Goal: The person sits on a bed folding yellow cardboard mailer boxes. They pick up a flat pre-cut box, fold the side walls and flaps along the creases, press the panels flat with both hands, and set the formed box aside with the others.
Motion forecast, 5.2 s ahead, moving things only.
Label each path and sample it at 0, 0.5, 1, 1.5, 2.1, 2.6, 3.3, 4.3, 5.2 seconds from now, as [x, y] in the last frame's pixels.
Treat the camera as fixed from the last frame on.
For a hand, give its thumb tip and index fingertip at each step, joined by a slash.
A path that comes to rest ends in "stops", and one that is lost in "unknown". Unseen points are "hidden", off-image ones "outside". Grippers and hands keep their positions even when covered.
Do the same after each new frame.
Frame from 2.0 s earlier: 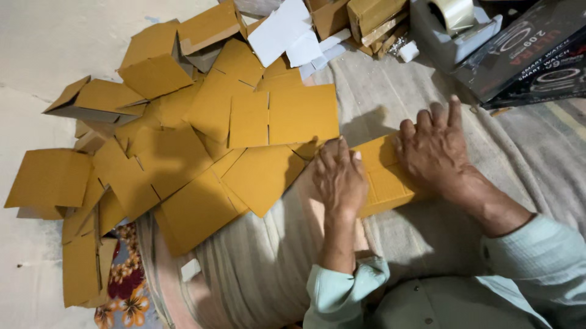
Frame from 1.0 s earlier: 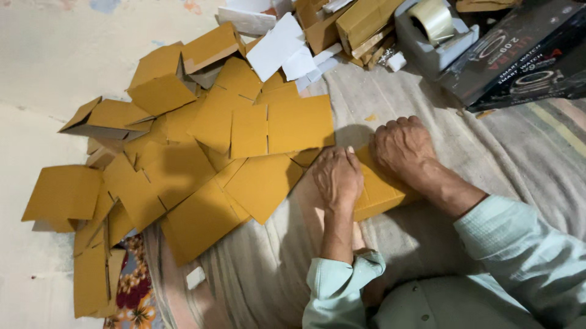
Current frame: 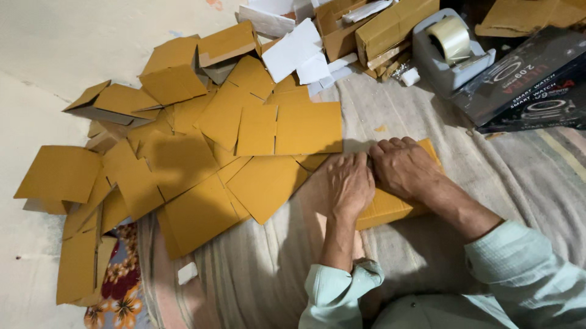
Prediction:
folded yellow cardboard box: [389, 186] [388, 188] [388, 186] [385, 186] [384, 187] [386, 186] [388, 175] [382, 180] [379, 178]
left hand: [369, 166]/[363, 161] [363, 164]/[358, 161] [355, 156]/[349, 159] [359, 161]/[354, 163] [363, 166]/[359, 165] [357, 157]/[351, 161] [379, 212]/[364, 171] [377, 221]/[363, 188] [343, 176]/[332, 171]
right hand: [373, 165]/[380, 157] [385, 168]/[392, 157] [395, 154]/[405, 151] [382, 160]/[391, 154] [373, 165]/[383, 158] [393, 151]/[404, 149] [384, 199]/[373, 164] [385, 230]/[390, 188] [401, 151]/[396, 138]

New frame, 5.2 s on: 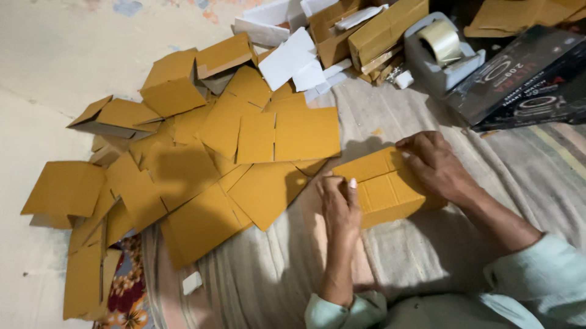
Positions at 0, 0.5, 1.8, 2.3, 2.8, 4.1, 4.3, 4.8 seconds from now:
left hand: [353, 184]/[341, 178] [396, 151]/[389, 169] [364, 177]/[359, 163] [359, 176]/[356, 164] [362, 178]/[364, 159] [382, 231]/[350, 187] [374, 223]/[356, 187] [374, 220]/[355, 184]
right hand: [407, 157]/[401, 144] [419, 156]/[422, 137] [365, 178]/[370, 166] [371, 177]/[379, 172] [377, 197]/[383, 159] [413, 214]/[403, 169] [412, 213]/[396, 175] [405, 215]/[390, 177]

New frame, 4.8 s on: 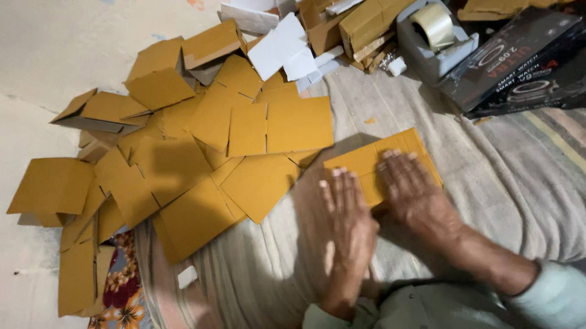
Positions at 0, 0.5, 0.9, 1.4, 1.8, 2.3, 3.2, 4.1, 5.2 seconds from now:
folded yellow cardboard box: [382, 171] [381, 173] [378, 170] [372, 174] [375, 175] [372, 177] stops
left hand: [368, 206]/[348, 170] [374, 203]/[354, 168] [362, 200]/[333, 174] [332, 175]/[311, 161] [339, 168]/[326, 149] [332, 158]/[327, 158] [335, 152]/[331, 156] [327, 155]/[323, 154] [346, 157]/[322, 156]
right hand: [398, 199]/[383, 162] [389, 205]/[379, 164] [397, 194]/[395, 156] [393, 156]/[396, 123] [392, 150]/[396, 119] [390, 144]/[403, 135] [381, 138]/[388, 133] [389, 138]/[402, 131] [374, 150]/[390, 128]

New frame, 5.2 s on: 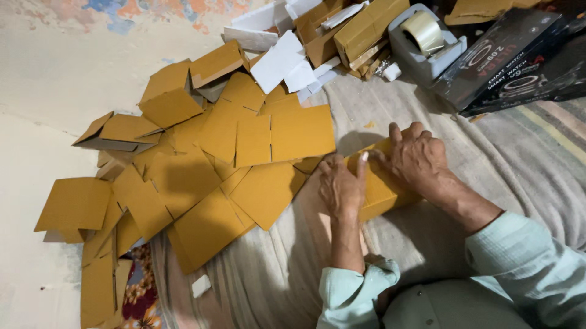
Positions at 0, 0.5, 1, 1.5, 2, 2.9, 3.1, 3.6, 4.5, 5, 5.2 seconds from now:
left hand: [359, 159]/[337, 160] [347, 160]/[338, 158] [339, 160]/[336, 160] [334, 165]/[327, 164] [340, 162]/[326, 161] [348, 162]/[330, 160] [349, 166]/[326, 157] [354, 173]/[336, 156] [352, 161]/[337, 150] [359, 164]/[346, 151] [344, 177]/[332, 157]
right hand: [386, 150]/[400, 129] [395, 150]/[398, 138] [383, 152]/[382, 139] [399, 147]/[391, 117] [389, 147]/[395, 113] [378, 151]/[386, 121] [382, 155]/[388, 121] [376, 165]/[384, 132] [360, 163]/[367, 148] [373, 162]/[374, 139] [399, 151]/[393, 124]

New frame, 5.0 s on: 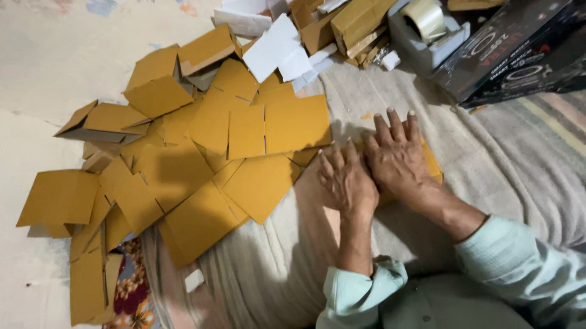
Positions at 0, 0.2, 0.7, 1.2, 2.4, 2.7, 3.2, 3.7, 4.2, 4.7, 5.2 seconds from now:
left hand: [359, 156]/[345, 142] [343, 169]/[330, 148] [342, 173]/[331, 151] [352, 172]/[342, 151] [360, 144]/[356, 145] [358, 141]/[351, 147] [357, 141]/[352, 147] [358, 143]/[351, 147] [361, 148]/[355, 149] [360, 147]/[355, 147] [356, 143]/[351, 147]
right hand: [374, 153]/[374, 129] [400, 142]/[395, 114] [406, 145]/[399, 113] [412, 146]/[396, 116] [369, 146]/[377, 140] [370, 142]/[381, 137] [378, 133]/[388, 130] [379, 140]/[385, 131] [371, 148]/[380, 138] stops

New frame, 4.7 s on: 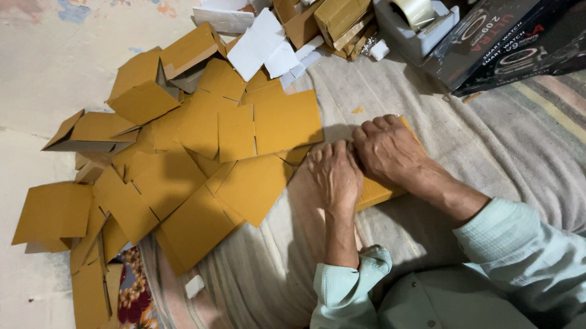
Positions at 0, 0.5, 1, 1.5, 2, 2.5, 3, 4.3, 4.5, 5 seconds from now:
left hand: [348, 149]/[343, 148] [343, 145]/[338, 149] [343, 144]/[336, 151] [347, 150]/[341, 150] [341, 148]/[336, 151] [343, 149]/[335, 152] [343, 147]/[336, 149] [344, 153]/[327, 146] stops
right hand: [355, 151]/[366, 141] [357, 148]/[369, 137] [360, 147]/[369, 137] [352, 154]/[362, 143] [370, 141]/[377, 133] [367, 143]/[380, 136] [370, 140]/[380, 134] [358, 151]/[377, 132] [368, 146]/[370, 126] [369, 153]/[377, 132]

